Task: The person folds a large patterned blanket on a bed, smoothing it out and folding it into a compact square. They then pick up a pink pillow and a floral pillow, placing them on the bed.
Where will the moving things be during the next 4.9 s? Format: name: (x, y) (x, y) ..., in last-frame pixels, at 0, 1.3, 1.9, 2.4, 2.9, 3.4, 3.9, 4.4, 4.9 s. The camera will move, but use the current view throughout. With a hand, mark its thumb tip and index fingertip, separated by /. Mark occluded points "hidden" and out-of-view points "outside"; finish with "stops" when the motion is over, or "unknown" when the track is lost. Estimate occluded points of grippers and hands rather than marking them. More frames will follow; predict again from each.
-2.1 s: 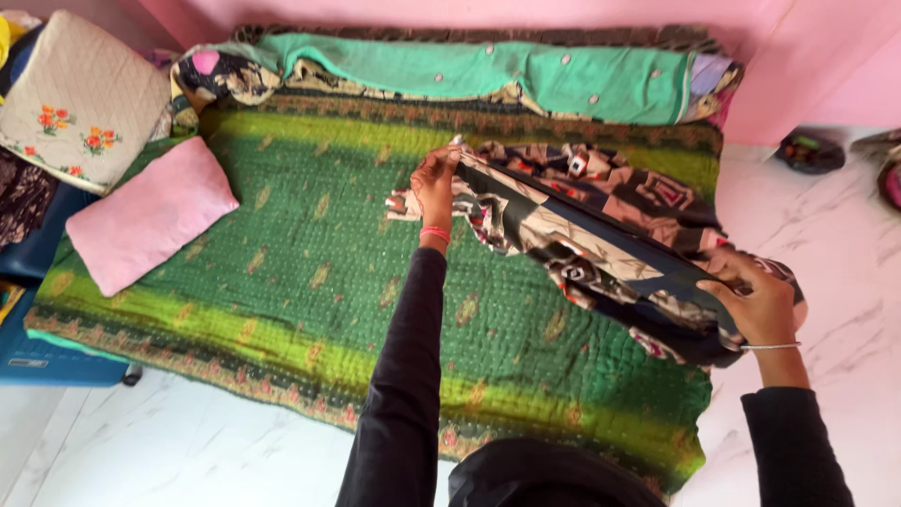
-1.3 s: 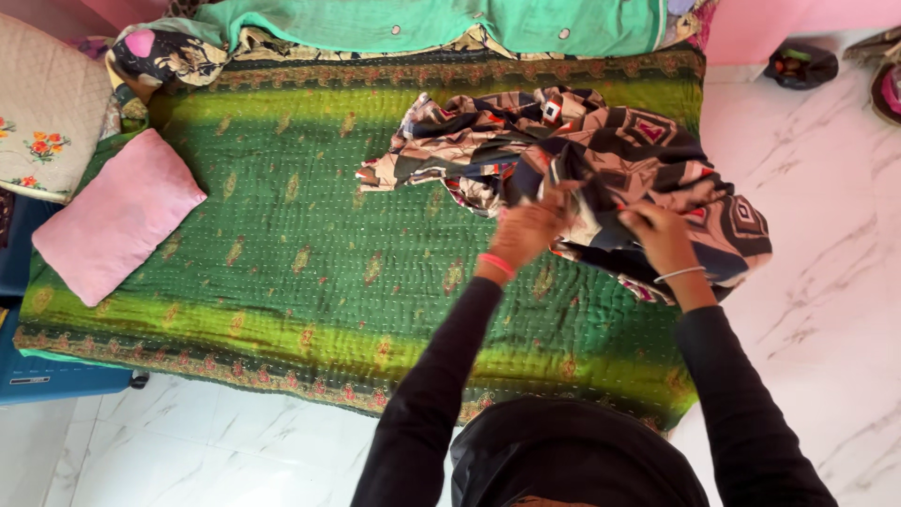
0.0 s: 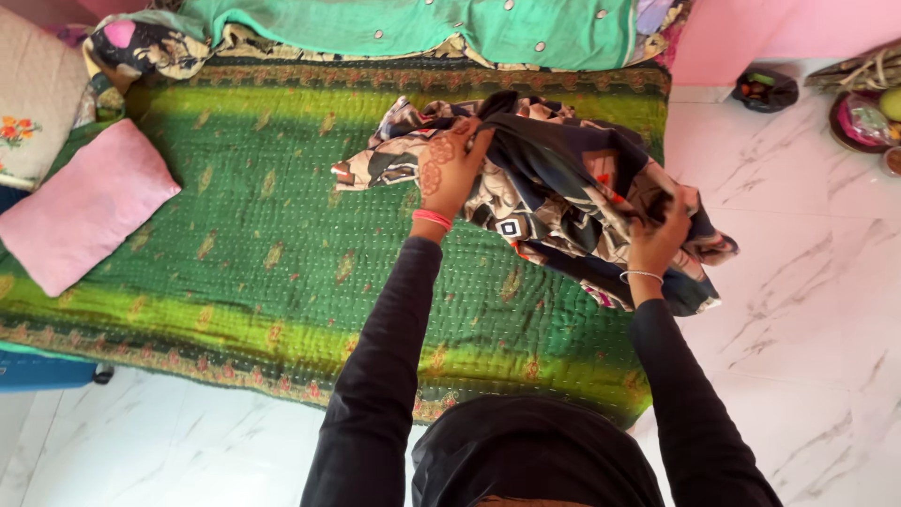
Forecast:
left hand: (489, 133)/(486, 128) (439, 142)/(440, 138) (435, 179)/(435, 171) (425, 141)/(426, 135) (432, 158)/(433, 152) (466, 164)/(467, 161) (475, 174)/(475, 168) (479, 168)/(476, 160) (459, 159)/(460, 157)
right hand: (641, 213)/(670, 192) (514, 327)/(511, 321) (603, 216)/(609, 203) (591, 289)/(589, 271) (671, 218)/(676, 219) (602, 255)/(599, 259) (589, 258)/(596, 253) (530, 270)/(541, 258) (532, 290)/(543, 287)

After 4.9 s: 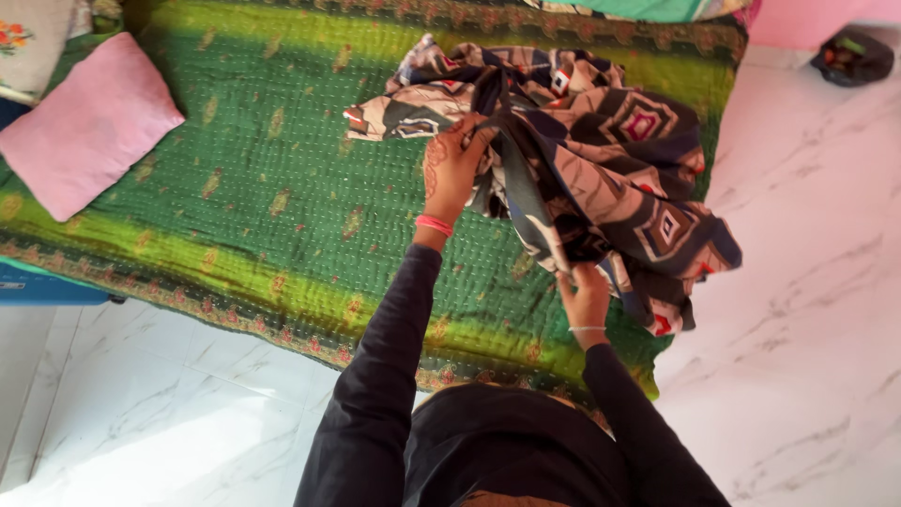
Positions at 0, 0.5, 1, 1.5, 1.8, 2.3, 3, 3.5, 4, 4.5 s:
geometric patterned blanket: (577, 162) (588, 173) (584, 170) (574, 164) (578, 167) (573, 172) (579, 176) (569, 171) (579, 180) (581, 160)
left hand: (493, 130)/(494, 127) (529, 146)/(528, 143) (528, 149)/(525, 142) (511, 108)/(513, 110) (523, 116)/(525, 117) (520, 128)/(521, 124) (514, 134)/(519, 126) (524, 142)/(524, 133) (480, 151)/(483, 145) (486, 160)/(490, 155)
right hand: (558, 273)/(570, 271) (578, 248)/(588, 237) (593, 229)/(629, 229) (615, 241)/(616, 238) (606, 235)/(623, 229) (611, 230)/(613, 226) (603, 246)/(614, 241) (753, 242)/(750, 238) (703, 275)/(704, 270) (663, 293)/(662, 286)

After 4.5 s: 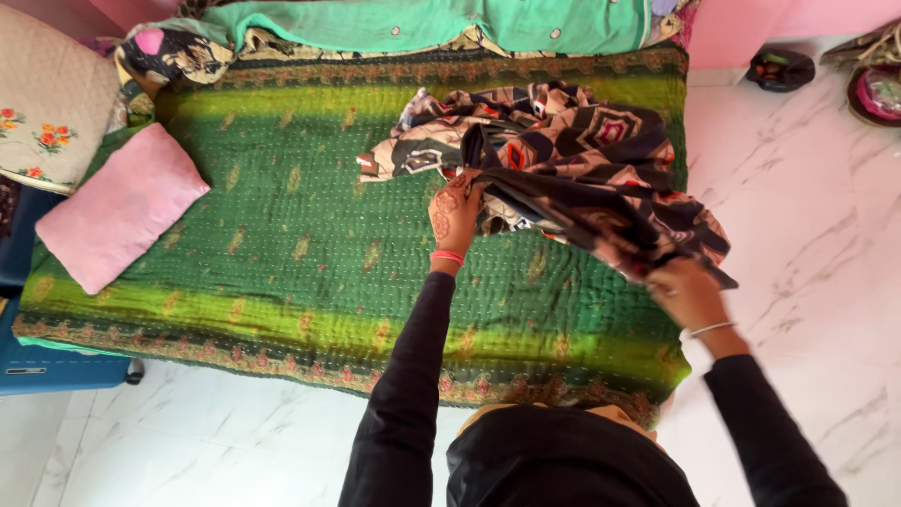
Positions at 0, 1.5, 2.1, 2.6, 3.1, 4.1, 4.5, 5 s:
geometric patterned blanket: (563, 176) (566, 189) (580, 178) (559, 185) (565, 182) (581, 191) (552, 197) (579, 197)
left hand: (481, 182)/(484, 178) (503, 183)/(502, 178) (511, 140)/(513, 134) (462, 183)/(456, 176) (481, 209)/(477, 200) (542, 148)/(547, 144) (399, 124)/(403, 120) (497, 176)/(503, 167)
right hand: (654, 289)/(652, 282) (718, 202)/(718, 198) (612, 272)/(623, 269) (681, 267)/(683, 255) (679, 233)/(679, 234) (611, 310)/(618, 303) (728, 358)/(738, 371) (563, 256)/(575, 241)

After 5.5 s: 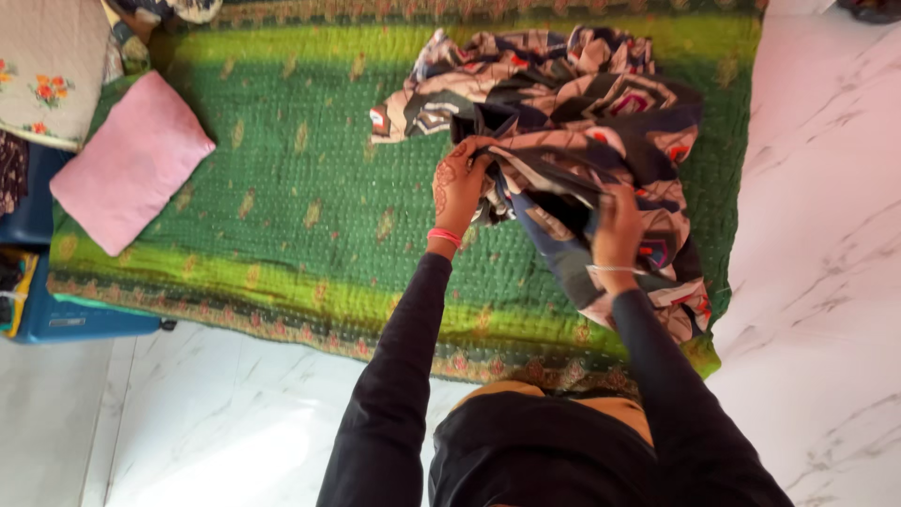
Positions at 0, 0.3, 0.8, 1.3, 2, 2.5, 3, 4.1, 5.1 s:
geometric patterned blanket: (570, 158) (560, 150) (580, 148) (593, 160) (572, 159) (566, 170) (543, 157) (543, 141) (527, 132)
left hand: (488, 152)/(494, 140) (491, 130)/(497, 121) (479, 91)/(484, 83) (499, 124)/(504, 111) (474, 154)/(484, 142) (457, 201)/(466, 191) (406, 151)/(405, 142) (411, 131)/(410, 119) (417, 154)/(416, 142)
right hand: (607, 192)/(607, 188) (631, 211)/(643, 190) (733, 227)/(745, 220) (634, 214)/(653, 193) (679, 194)/(684, 188) (634, 211)/(646, 204) (655, 217)/(658, 215) (638, 207)/(649, 206) (711, 178)/(701, 185)

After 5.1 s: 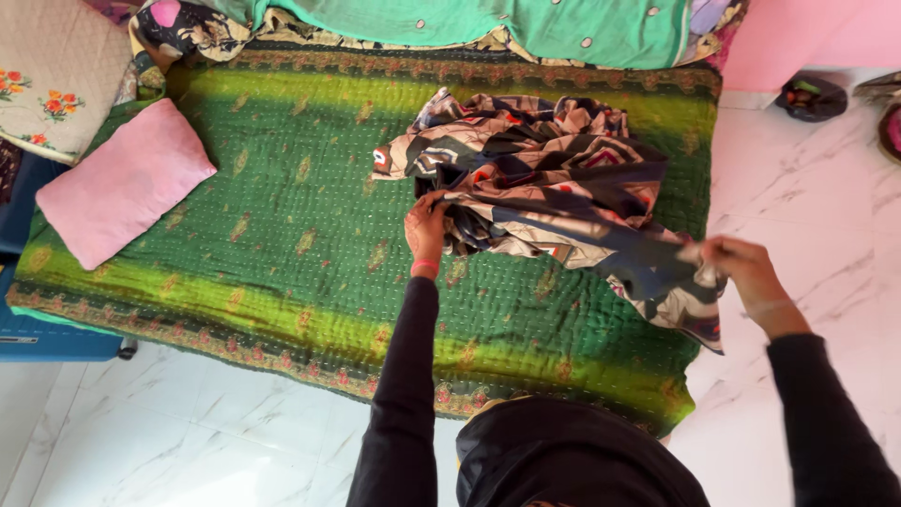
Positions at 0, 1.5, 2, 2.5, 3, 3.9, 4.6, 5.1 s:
geometric patterned blanket: (549, 194) (530, 187) (542, 205) (554, 205) (558, 222) (436, 268) (426, 277) (397, 204)
left hand: (445, 202)/(445, 191) (439, 197)/(439, 186) (447, 219)/(453, 210) (496, 256)/(496, 247) (483, 302)/(492, 297) (418, 369)/(421, 358) (420, 390)/(410, 382) (244, 197)/(222, 185)
right hand: (706, 251)/(697, 257) (615, 299)/(613, 293) (728, 295)/(733, 277) (757, 300)/(775, 311) (736, 301)/(738, 293) (656, 287)/(633, 269) (553, 373)/(567, 368) (466, 81)/(447, 78)

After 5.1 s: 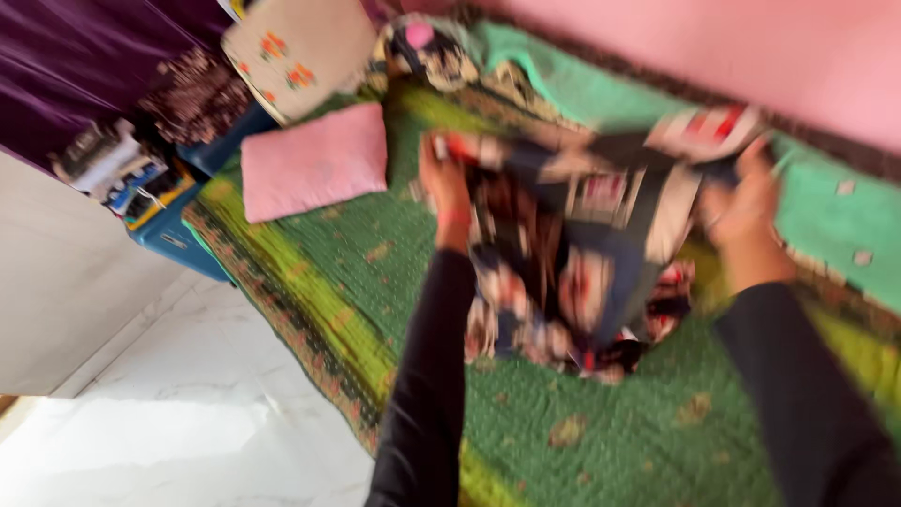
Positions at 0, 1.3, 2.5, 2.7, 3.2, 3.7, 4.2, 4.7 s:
geometric patterned blanket: (584, 239) (625, 305) (558, 323) (561, 323) (569, 330) (542, 273) (550, 273) (569, 275)
left hand: (446, 158)/(434, 138) (488, 361)/(485, 358) (390, 323)/(391, 311) (372, 321)/(376, 310) (393, 316)/(394, 308) (488, 246)/(488, 239) (513, 228)/(495, 207) (525, 291)/(528, 290)
right hand: (754, 148)/(729, 132) (757, 449)/(768, 451) (529, 412)/(528, 390) (550, 410)/(546, 400) (487, 448)/(493, 442) (524, 257)/(525, 253) (555, 205)/(565, 188) (569, 228)/(583, 219)

